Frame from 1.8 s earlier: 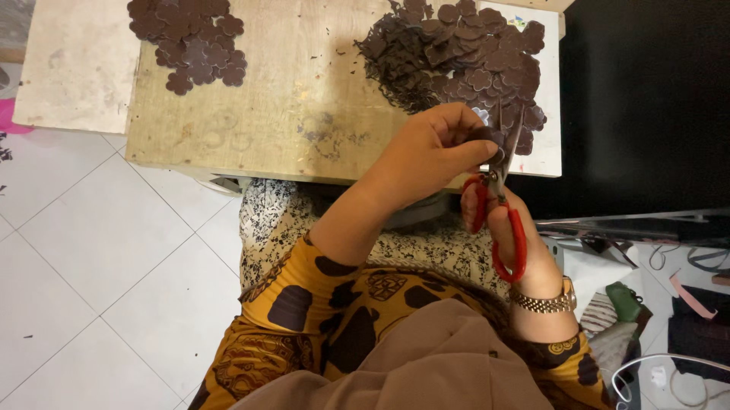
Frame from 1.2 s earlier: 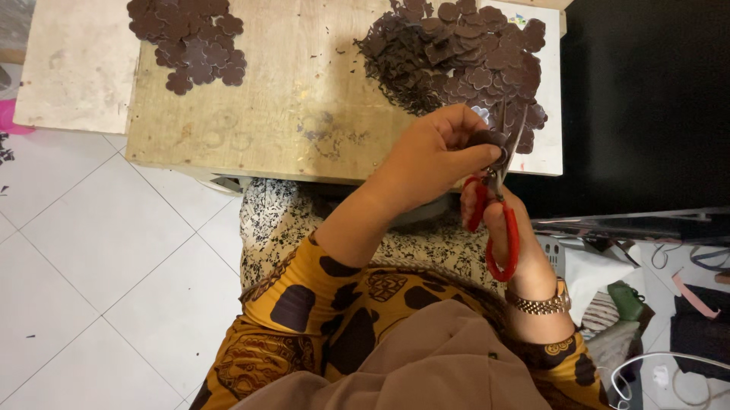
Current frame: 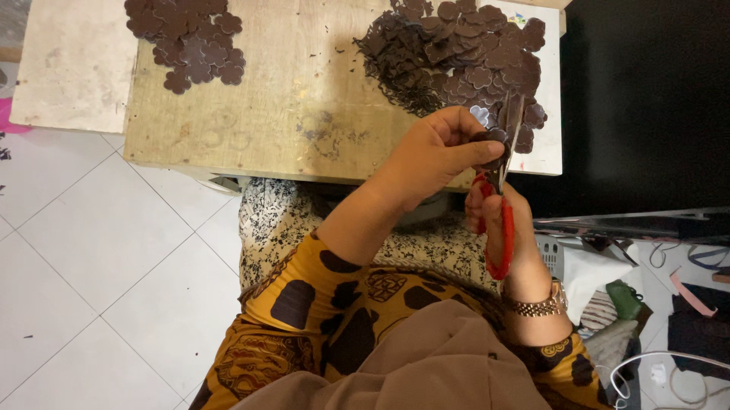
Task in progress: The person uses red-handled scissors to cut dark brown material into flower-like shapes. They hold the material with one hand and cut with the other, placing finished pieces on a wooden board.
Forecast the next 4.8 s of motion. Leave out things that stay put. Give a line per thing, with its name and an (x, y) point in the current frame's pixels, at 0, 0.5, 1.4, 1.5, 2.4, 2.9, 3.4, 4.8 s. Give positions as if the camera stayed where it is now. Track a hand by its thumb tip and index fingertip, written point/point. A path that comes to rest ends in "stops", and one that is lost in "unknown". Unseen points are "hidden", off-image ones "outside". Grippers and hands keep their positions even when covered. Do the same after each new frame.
red-handled scissors: (498, 188) (497, 182) (493, 181) (494, 179) (500, 170) (499, 175) (498, 169) (519, 185)
brown flower-shaped piece: (492, 147) (482, 139) (477, 123) (480, 122) (486, 109) (485, 116) (483, 110) (502, 135)
left hand: (496, 148)/(488, 140) (486, 134)/(487, 132) (479, 128)/(479, 102) (481, 126)/(479, 98) (494, 115)/(482, 82) (489, 126)/(479, 86) (485, 120)/(472, 70) (506, 142)/(490, 93)
right hand: (501, 196)/(475, 204) (498, 197)/(471, 203) (493, 199)/(464, 201) (497, 199)/(464, 196) (505, 189)/(473, 194) (507, 195)/(479, 203) (507, 196)/(472, 195) (518, 207)/(504, 213)

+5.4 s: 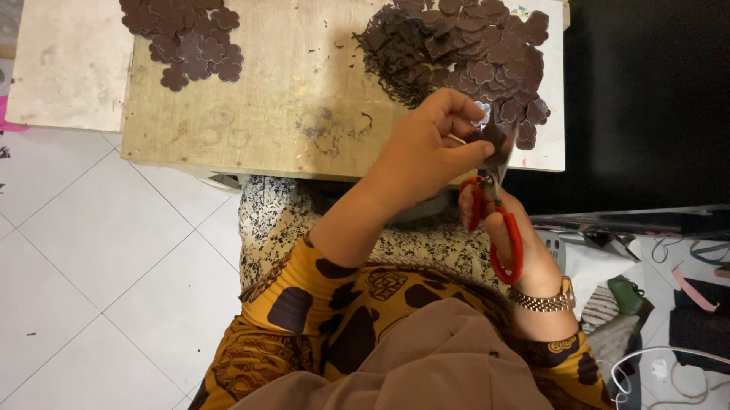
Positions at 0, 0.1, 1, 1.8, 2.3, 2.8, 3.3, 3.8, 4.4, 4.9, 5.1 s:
red-handled scissors: (493, 189) (491, 189) (487, 194) (485, 195) (484, 195) (482, 195) (477, 195) (467, 200) (461, 210) (456, 212) (455, 214)
brown flower-shaped piece: (488, 143) (487, 146) (483, 164) (483, 161) (481, 161) (478, 159) (462, 153) (459, 155) (448, 165) (440, 165) (438, 167)
left hand: (488, 148)/(479, 115) (488, 150)/(483, 122) (485, 161)/(478, 158) (483, 154)/(483, 152) (481, 157)/(480, 154) (478, 152)/(476, 152) (465, 150)/(465, 147) (462, 154)/(464, 150) (452, 162)/(454, 160) (447, 169)/(445, 157) (444, 172)/(442, 157)
right hand: (499, 220)/(466, 212) (498, 221)/(464, 214) (495, 217)/(462, 209) (494, 220)/(453, 203) (492, 220)/(452, 192) (488, 213)/(453, 191) (476, 213)/(461, 221) (470, 223)/(441, 210) (461, 228)/(443, 228) (452, 231)/(447, 238) (450, 232)/(443, 240)

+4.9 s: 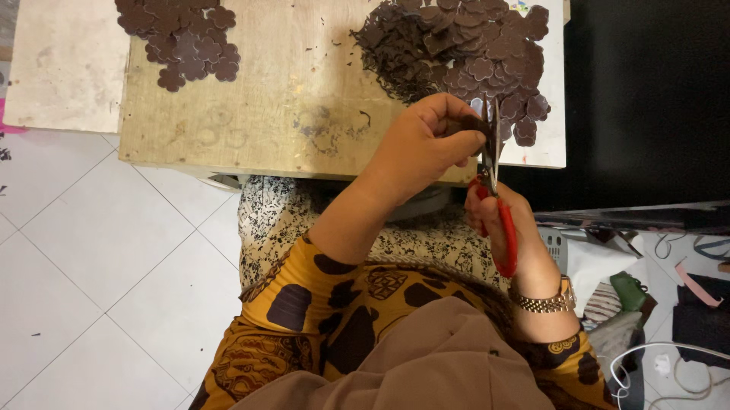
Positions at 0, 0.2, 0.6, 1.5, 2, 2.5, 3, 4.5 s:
red-handled scissors: (489, 183) (488, 186) (484, 188) (429, 180) (383, 173) (387, 169) (410, 168) (412, 175)
brown flower-shaped piece: (472, 133) (471, 136) (464, 135) (414, 127) (374, 119) (377, 124) (397, 127) (394, 122)
left hand: (481, 137)/(478, 125) (477, 140)/(475, 126) (470, 144)/(470, 126) (419, 130)/(412, 127) (379, 119)/(375, 118) (379, 123)/(374, 121) (399, 125)/(391, 125) (398, 127)/(402, 121)
right hand: (489, 201)/(477, 214) (486, 203)/(473, 215) (480, 205)/(472, 220) (430, 197)/(414, 203) (382, 193)/(364, 199) (385, 187)/(369, 193) (405, 178)/(393, 188) (409, 195)/(402, 202)

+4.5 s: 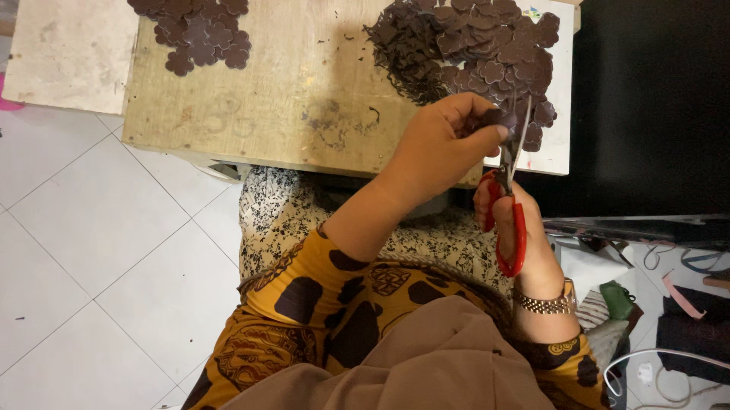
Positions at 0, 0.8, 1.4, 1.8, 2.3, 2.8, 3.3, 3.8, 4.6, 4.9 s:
red-handled scissors: (505, 181) (515, 180) (517, 179) (517, 178) (519, 179) (519, 177) (526, 180) (528, 173) (558, 170) (555, 178)
brown flower-shaped piece: (498, 125) (512, 122) (516, 114) (513, 117) (514, 116) (516, 114) (522, 116) (523, 115) (549, 109) (542, 125)
left hand: (505, 131)/(505, 124) (513, 132)/(510, 125) (516, 126)/(513, 119) (516, 131)/(512, 114) (514, 130)/(511, 105) (515, 131)/(509, 96) (523, 132)/(511, 95) (526, 130)/(514, 107) (551, 123)/(545, 109) (543, 132)/(536, 125)
right hand: (511, 201)/(482, 207) (520, 204)/(487, 203) (522, 203)/(492, 204) (520, 205)/(490, 199) (525, 204)/(497, 206) (519, 205)/(489, 200) (530, 205)/(499, 206) (536, 202)/(493, 194) (573, 208)/(504, 178) (568, 220)/(506, 200)

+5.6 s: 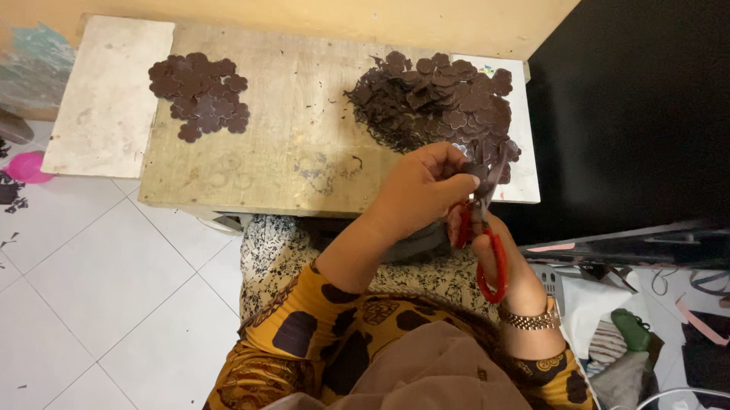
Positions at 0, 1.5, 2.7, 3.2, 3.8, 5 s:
brown flower-shaped piece: (474, 178) (472, 189) (470, 189) (465, 190) stops

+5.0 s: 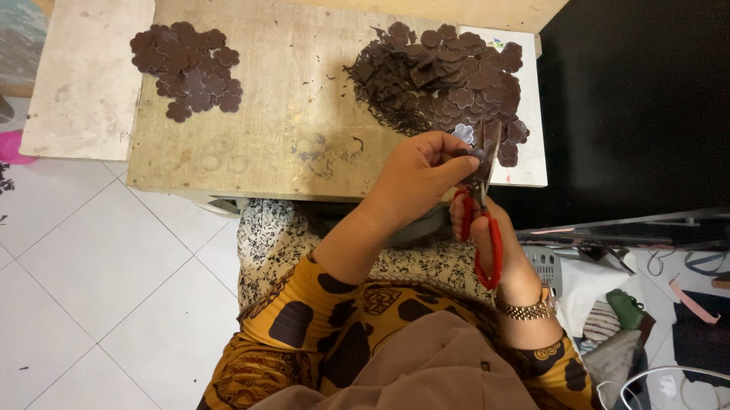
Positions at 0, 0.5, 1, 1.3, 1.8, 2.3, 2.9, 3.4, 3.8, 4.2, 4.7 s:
red-handled scissors: (480, 199) (480, 196) (542, 189) (548, 191) (545, 188) (520, 171) (521, 161) (525, 152) (520, 130) stops
brown flower-shaped piece: (470, 165) (469, 166) (492, 175) (501, 180) (485, 162) (350, 137) (172, 116) (183, 114) stops
left hand: (473, 162)/(473, 157) (471, 162)/(473, 157) (486, 176)/(508, 156) (486, 176)/(513, 169) (469, 169)/(483, 154) (347, 135)/(348, 123) (229, 107)/(162, 97) (329, 119)/(279, 92) (439, 180)/(420, 114) (447, 115)/(408, 70) (405, 74)/(400, 50)
right hand: (487, 221)/(454, 217) (490, 207)/(460, 215) (498, 199)/(491, 198) (500, 199)/(491, 199) (495, 198)/(492, 189) (483, 171)/(482, 174) (491, 149)/(486, 155) (500, 131)/(491, 143) (505, 120)/(491, 136) (502, 117)/(484, 137) (496, 123)/(485, 141)

